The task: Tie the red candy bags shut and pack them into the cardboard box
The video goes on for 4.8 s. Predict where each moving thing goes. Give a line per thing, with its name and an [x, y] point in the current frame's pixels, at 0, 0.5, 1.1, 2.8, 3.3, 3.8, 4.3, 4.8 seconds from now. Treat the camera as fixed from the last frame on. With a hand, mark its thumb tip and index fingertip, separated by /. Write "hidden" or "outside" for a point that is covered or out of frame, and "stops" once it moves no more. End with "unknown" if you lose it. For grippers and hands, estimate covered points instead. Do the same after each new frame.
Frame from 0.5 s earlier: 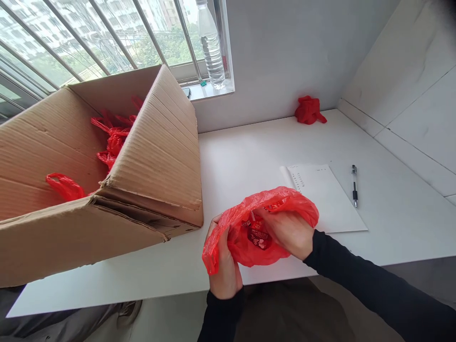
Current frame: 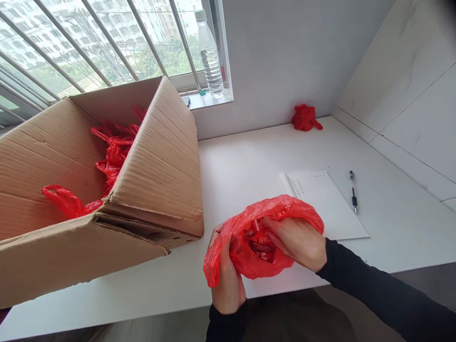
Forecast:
red plastic candy bag: [260, 237] [262, 238] [263, 238] [277, 233] [278, 221] [265, 205] [268, 212] [269, 197]
left hand: [235, 232]/[231, 224] [235, 230]/[231, 219] [237, 229]/[238, 224] [248, 227]/[244, 227] [230, 209]/[233, 217] [228, 191]/[231, 204] [235, 191]/[236, 191] [253, 200]/[231, 184]
right hand: [272, 230]/[265, 230] [270, 238]/[257, 232] [284, 251]/[272, 252] [309, 277]/[287, 277] unknown

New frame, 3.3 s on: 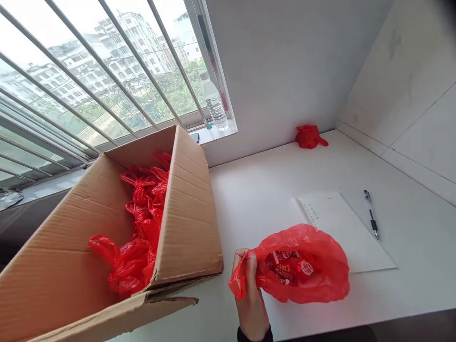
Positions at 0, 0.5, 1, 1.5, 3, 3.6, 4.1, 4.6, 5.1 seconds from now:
red plastic candy bag: [299, 266] [284, 248] [287, 251] [288, 245] [293, 251] [300, 242] [284, 232] [296, 238] [288, 241]
left hand: [252, 254]/[256, 261] [248, 234]/[252, 246] [254, 234]/[255, 231] [274, 251]/[250, 228] [269, 235]/[283, 238] [279, 230]/[286, 240] [243, 212]/[258, 215] [310, 248]/[313, 224] [276, 218]/[291, 230]

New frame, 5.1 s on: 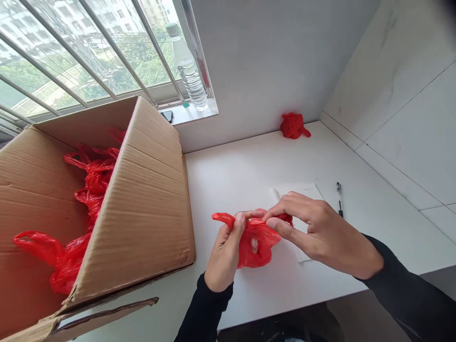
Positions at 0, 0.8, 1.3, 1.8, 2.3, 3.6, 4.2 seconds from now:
red plastic candy bag: [256, 241] [259, 248] [261, 247] [260, 244] [264, 248] [261, 239] [255, 233]
left hand: [247, 216]/[262, 228] [244, 233]/[250, 226] [243, 234]/[251, 223] [243, 232]/[248, 217] [243, 240]/[249, 219] [226, 228]/[235, 224] [215, 221]/[223, 228]
right hand: [271, 227]/[267, 232] [255, 228]/[246, 229] [255, 220]/[254, 226] [253, 214]/[255, 220] [247, 222]/[247, 231] [276, 221]/[272, 230] [279, 226]/[273, 221]

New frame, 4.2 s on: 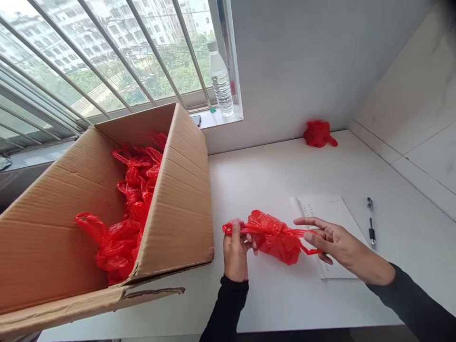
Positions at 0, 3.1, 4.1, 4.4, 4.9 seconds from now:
red plastic candy bag: [274, 237] [127, 199] stops
red plastic candy bag: [318, 134] [286, 173] [275, 241] [276, 239] [286, 239]
right hand: [306, 233]/[297, 227] [293, 191]/[285, 180] [295, 233]/[285, 214] [303, 221]/[300, 222] [322, 223]/[318, 227]

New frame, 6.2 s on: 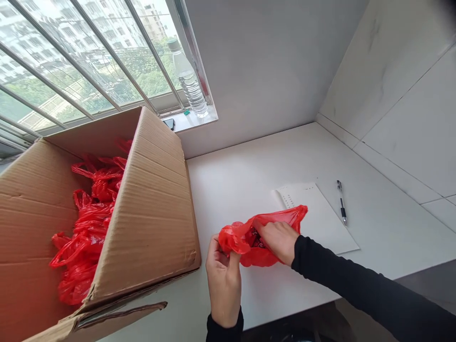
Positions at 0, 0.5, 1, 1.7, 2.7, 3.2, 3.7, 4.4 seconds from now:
red plastic candy bag: [258, 241] [252, 240] [253, 248] [262, 246] [275, 242] [276, 258] [282, 261] [275, 239]
left hand: [239, 240]/[236, 236] [231, 241]/[230, 231] [230, 241]/[229, 237] [240, 255]/[238, 230] [257, 259]/[248, 234] [231, 264]/[251, 261] [238, 237]/[241, 227] [263, 233]/[267, 249]
right hand: [265, 239]/[258, 233] [255, 237]/[251, 228] [266, 242]/[258, 242] [304, 237]/[296, 234] [306, 209]/[296, 212] [328, 193]/[300, 206] unknown

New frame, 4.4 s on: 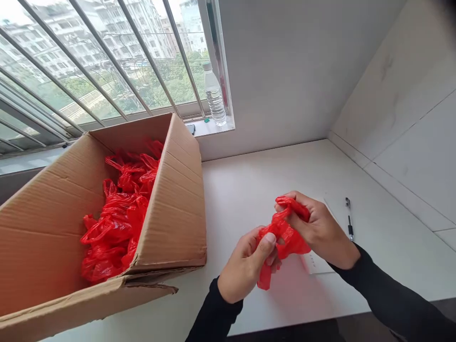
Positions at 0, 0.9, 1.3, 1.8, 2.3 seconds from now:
red plastic candy bag: [285, 237] [278, 247] [270, 253] [269, 249] [272, 253]
left hand: [274, 231]/[276, 247] [271, 222]/[274, 248] [268, 233]/[267, 224] [270, 246]/[269, 235] [267, 237]/[274, 223]
right hand: [277, 209]/[280, 213] [280, 227]/[273, 224] [278, 239]/[278, 246] [270, 221]/[258, 226] [271, 219]/[270, 225]

